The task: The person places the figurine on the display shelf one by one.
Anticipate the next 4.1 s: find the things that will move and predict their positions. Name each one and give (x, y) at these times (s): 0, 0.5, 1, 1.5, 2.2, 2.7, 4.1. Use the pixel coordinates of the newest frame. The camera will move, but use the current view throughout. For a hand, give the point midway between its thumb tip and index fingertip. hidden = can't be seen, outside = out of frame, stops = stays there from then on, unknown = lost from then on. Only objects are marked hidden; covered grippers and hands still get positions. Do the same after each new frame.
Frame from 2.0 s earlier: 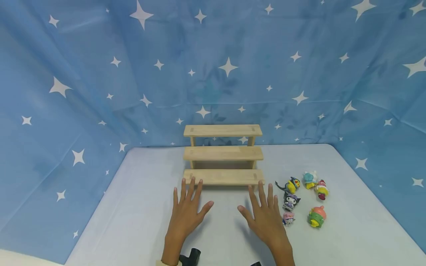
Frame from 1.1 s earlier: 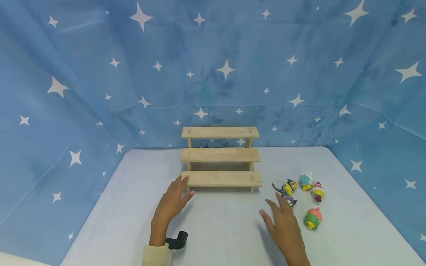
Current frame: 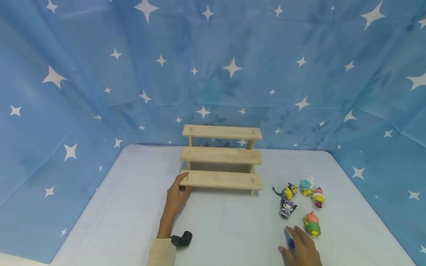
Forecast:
small pink-hooded figurine: (292, 243) (294, 242) (289, 233) (281, 215) (274, 209) (275, 205) (247, 184)
right hand: (285, 240) (294, 245) (287, 231) (277, 214) (269, 207) (271, 203) (250, 185)

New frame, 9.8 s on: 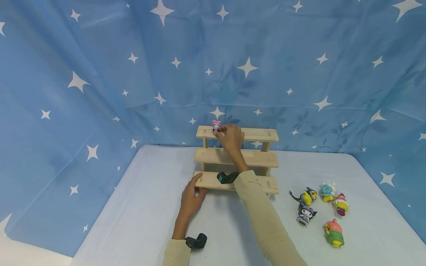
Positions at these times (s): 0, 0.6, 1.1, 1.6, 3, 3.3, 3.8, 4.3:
right hand: (220, 131) (221, 132) (227, 135) (233, 145) (262, 171) (274, 171) (293, 173) (306, 185)

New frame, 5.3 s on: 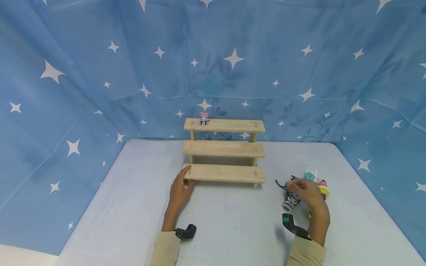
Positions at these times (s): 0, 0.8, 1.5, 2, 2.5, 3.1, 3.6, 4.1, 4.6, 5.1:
black-eared purple Kuromi figurine: (292, 200) (289, 200) (289, 198) (289, 198) (289, 198) (289, 196) (286, 194) (285, 191) (286, 190) (281, 184)
right hand: (293, 186) (293, 195) (290, 199) (289, 199) (289, 200) (288, 198) (284, 195) (283, 192) (283, 190) (280, 181)

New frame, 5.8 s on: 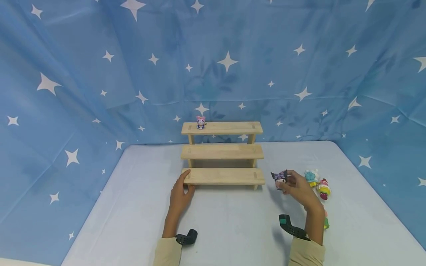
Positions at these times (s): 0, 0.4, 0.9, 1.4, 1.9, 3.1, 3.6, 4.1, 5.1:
black-eared purple Kuromi figurine: (280, 180) (280, 172) (278, 163) (271, 154) (257, 147) (243, 124) stops
right hand: (282, 179) (284, 170) (285, 160) (273, 156) (258, 147) (246, 123) stops

